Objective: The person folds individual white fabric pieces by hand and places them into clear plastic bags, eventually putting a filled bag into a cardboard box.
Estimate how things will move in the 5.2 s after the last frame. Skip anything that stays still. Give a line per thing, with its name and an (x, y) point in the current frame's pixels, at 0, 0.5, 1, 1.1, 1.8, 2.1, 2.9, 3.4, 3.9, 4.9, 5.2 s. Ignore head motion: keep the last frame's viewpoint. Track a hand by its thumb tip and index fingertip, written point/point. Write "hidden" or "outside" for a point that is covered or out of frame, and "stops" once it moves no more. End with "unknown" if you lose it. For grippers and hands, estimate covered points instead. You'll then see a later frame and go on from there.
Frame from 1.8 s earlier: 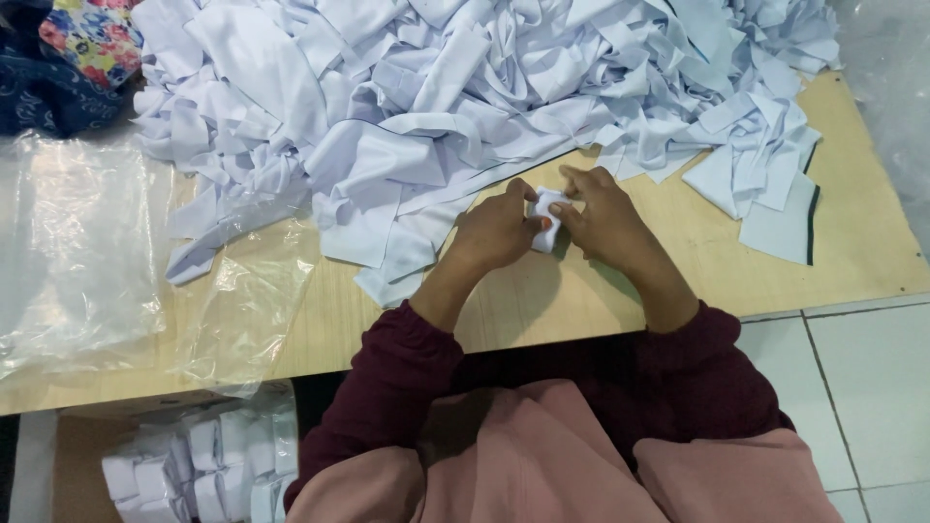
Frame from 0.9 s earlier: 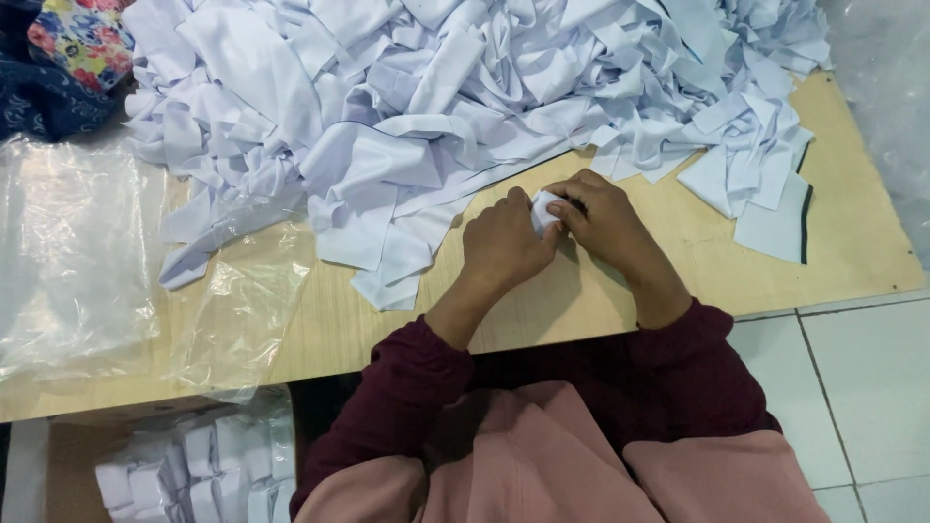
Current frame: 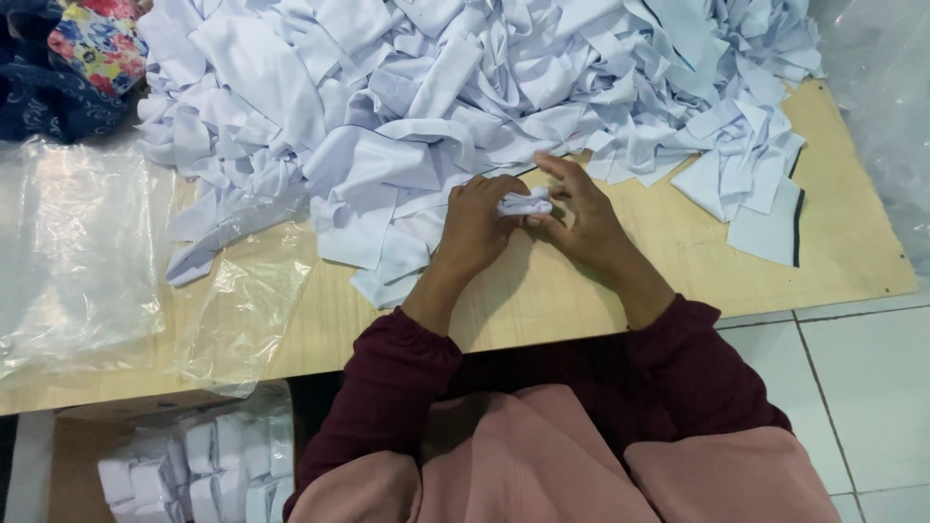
small folded white fabric bundle: (525, 205) (526, 196) (516, 211) (519, 209) (403, 242) (405, 242) (439, 210) (441, 219) (442, 232) (434, 235) (432, 238)
small clear plastic bag: (244, 309) (244, 309) (244, 309) (244, 309) (300, 266) (304, 263) (394, 247) (420, 220) (429, 221) (431, 213) (434, 209)
left hand: (517, 215)/(524, 193) (513, 205)/(519, 187) (481, 236)/(473, 193) (404, 233)/(379, 203) (383, 254)/(373, 241) (382, 244)/(382, 241) (412, 208)/(420, 185) (437, 205)/(436, 168) (439, 236)/(440, 215) (447, 216)/(438, 207) (441, 215)/(441, 194)
right hand: (526, 214)/(534, 173) (530, 208)/(528, 187) (530, 214)/(528, 198) (533, 212)/(532, 194) (418, 235)/(407, 218) (419, 247)/(415, 230) (444, 209)/(439, 201) (457, 219)/(454, 199) (445, 222)/(453, 210) (439, 206)/(446, 193) (437, 219)/(452, 194)

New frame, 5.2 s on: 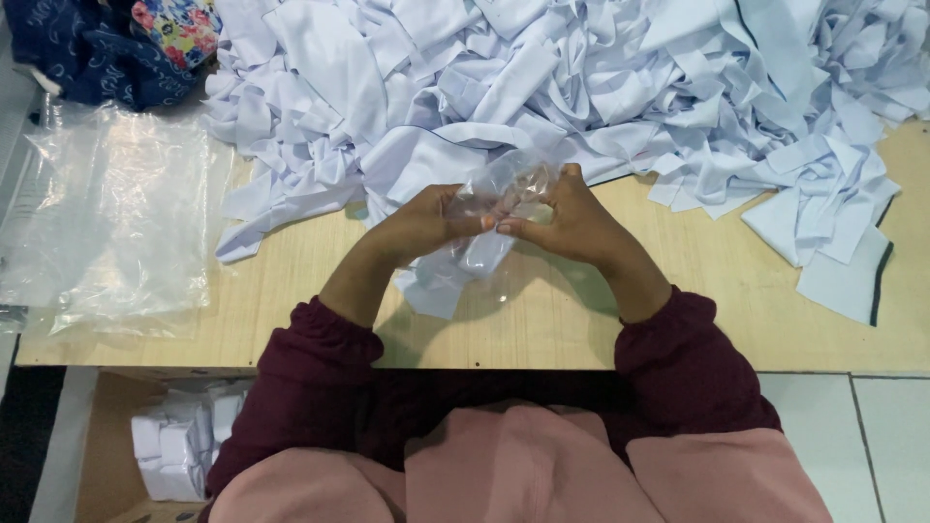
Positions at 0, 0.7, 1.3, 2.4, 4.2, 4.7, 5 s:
small folded white fabric bundle: (487, 251) (505, 249) (496, 214) (341, 285) hidden hidden (311, 273)
small clear plastic bag: (494, 222) (506, 217) (506, 185) (410, 251) (346, 236) stops
wide white fabric piece: hidden hidden hidden hidden outside outside (527, 204)
left hand: (500, 230)/(501, 207) (495, 257)/(490, 218) (478, 204)/(446, 167) (352, 271)/(315, 236) unknown
right hand: (495, 233)/(512, 207) (505, 214)/(520, 195) (518, 177)/(524, 173) (373, 312)/(352, 259) outside outside (595, 176)/(578, 172)

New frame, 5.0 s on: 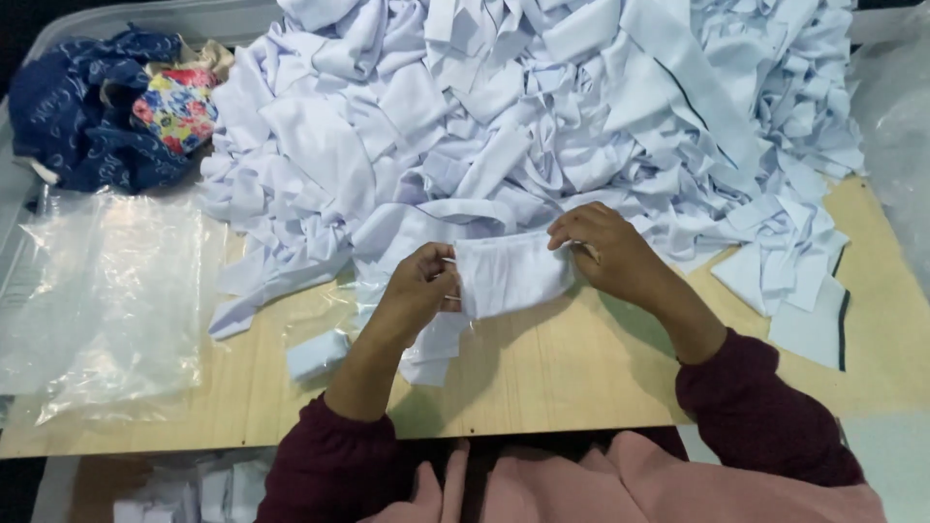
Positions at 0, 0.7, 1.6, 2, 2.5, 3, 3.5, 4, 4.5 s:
wide white fabric piece: (510, 273) (498, 279) (521, 291) (534, 322) (528, 321) (540, 330) (535, 321) (539, 344) (531, 328)
left hand: (453, 270)/(458, 257) (451, 266)/(454, 268) (422, 258)/(422, 260) (422, 329)/(437, 343) (522, 386)/(520, 380) (424, 368)/(415, 361) (382, 348)/(378, 346) (347, 253)/(344, 247) (455, 443)/(449, 423)
right hand: (571, 246)/(555, 243) (540, 263)/(533, 245) (610, 271)/(611, 268) (632, 291)/(624, 289) (530, 284)/(536, 278) (639, 228)/(640, 222) (620, 234)/(623, 223) (706, 255)/(749, 224) (653, 389)/(653, 371)

